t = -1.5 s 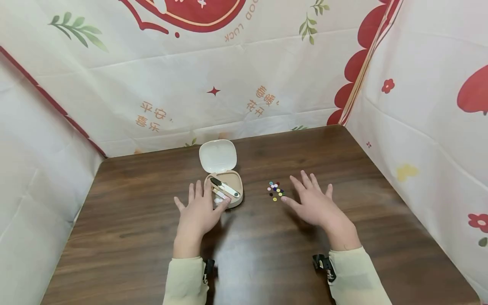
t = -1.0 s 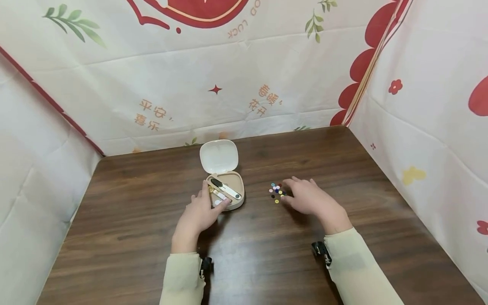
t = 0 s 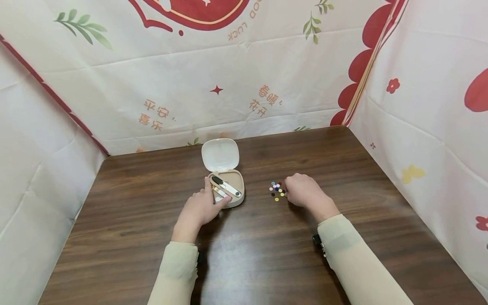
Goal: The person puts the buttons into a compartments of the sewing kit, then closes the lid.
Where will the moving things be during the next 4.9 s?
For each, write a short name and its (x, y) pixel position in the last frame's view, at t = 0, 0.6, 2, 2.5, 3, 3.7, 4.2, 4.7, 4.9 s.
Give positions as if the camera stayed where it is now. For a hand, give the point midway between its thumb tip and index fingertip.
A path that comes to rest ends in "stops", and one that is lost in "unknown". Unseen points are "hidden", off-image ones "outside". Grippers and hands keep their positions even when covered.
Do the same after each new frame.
right hand: (295, 195) (296, 196) (248, 183) (247, 183) (251, 178) (279, 182) (290, 189) stops

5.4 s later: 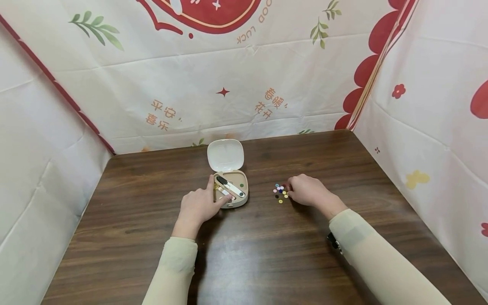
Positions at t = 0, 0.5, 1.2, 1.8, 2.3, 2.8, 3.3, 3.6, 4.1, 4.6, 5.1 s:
right hand: (298, 193) (296, 189) (265, 178) (255, 177) (255, 179) (254, 178) (268, 164) (281, 167) (289, 182) (287, 188) (285, 187)

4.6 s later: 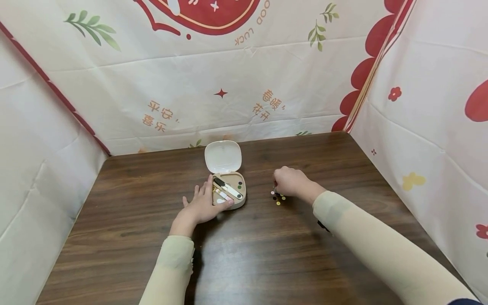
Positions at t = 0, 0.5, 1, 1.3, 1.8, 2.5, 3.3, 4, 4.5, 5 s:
right hand: (285, 189) (282, 189) (283, 188) (284, 187) (283, 187) (270, 178) (249, 184) (249, 183) (247, 184) (251, 171)

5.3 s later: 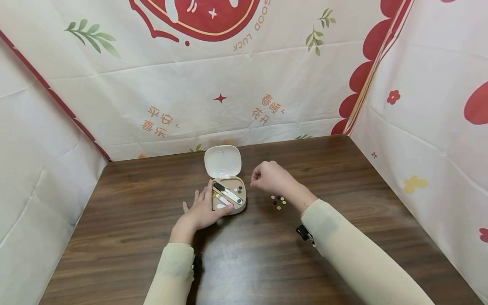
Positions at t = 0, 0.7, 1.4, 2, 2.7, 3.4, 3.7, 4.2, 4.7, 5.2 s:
right hand: (261, 185) (287, 203) (289, 206) (289, 205) (254, 190) (250, 183) (248, 184) (254, 181) (277, 186) (292, 200)

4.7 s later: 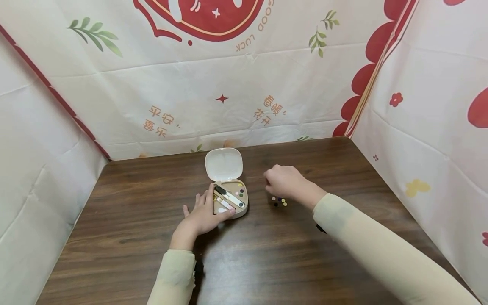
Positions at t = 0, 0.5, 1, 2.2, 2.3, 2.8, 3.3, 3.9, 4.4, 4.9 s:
right hand: (278, 188) (293, 201) (298, 201) (293, 199) (294, 200) (291, 199) stops

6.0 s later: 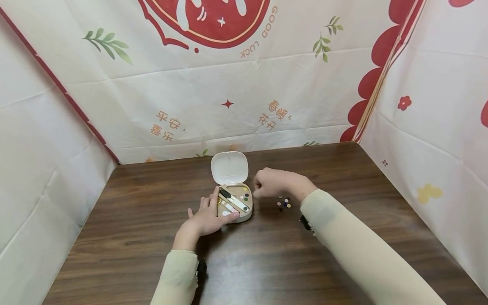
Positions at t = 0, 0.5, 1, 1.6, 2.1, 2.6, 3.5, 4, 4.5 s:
right hand: (268, 194) (251, 192) (255, 195) (276, 197) (297, 207) (299, 207) (300, 202) (297, 203) (268, 193)

